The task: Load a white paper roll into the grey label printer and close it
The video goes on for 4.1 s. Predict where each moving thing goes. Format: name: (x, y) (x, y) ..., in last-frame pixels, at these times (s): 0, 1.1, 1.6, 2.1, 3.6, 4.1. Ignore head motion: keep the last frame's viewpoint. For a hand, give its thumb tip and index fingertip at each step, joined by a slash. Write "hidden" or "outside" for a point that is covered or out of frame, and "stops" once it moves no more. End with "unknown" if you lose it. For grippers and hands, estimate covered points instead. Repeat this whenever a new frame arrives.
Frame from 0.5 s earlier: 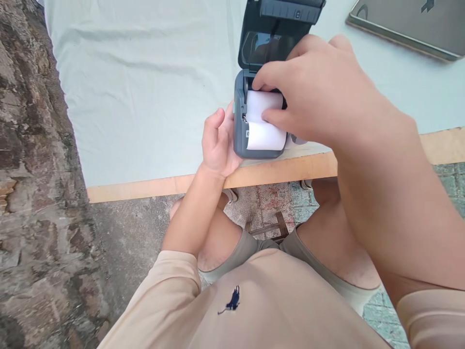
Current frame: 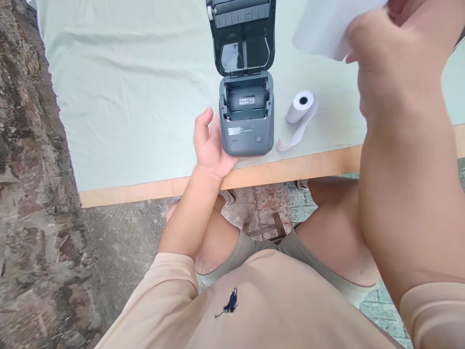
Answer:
grey label printer: (246, 100) (252, 94) (249, 107) (256, 110) (250, 115) (255, 111)
white paper roll with wide black core: (338, 24) (322, 63) stops
white paper roll with narrow core: (299, 108) (254, 114) (252, 111) (258, 124) (251, 138) (258, 115)
left hand: (208, 103)/(247, 102) (209, 103)/(245, 107) (218, 104)/(246, 103) (232, 121)/(246, 102) (221, 107)/(244, 112) (209, 103)/(237, 109)
right hand: (349, 44)/outside (251, 128)/(244, 112) (254, 119)/(255, 107) (307, 59)/outside (264, 119)/(263, 68) (288, 72)/(296, 88)

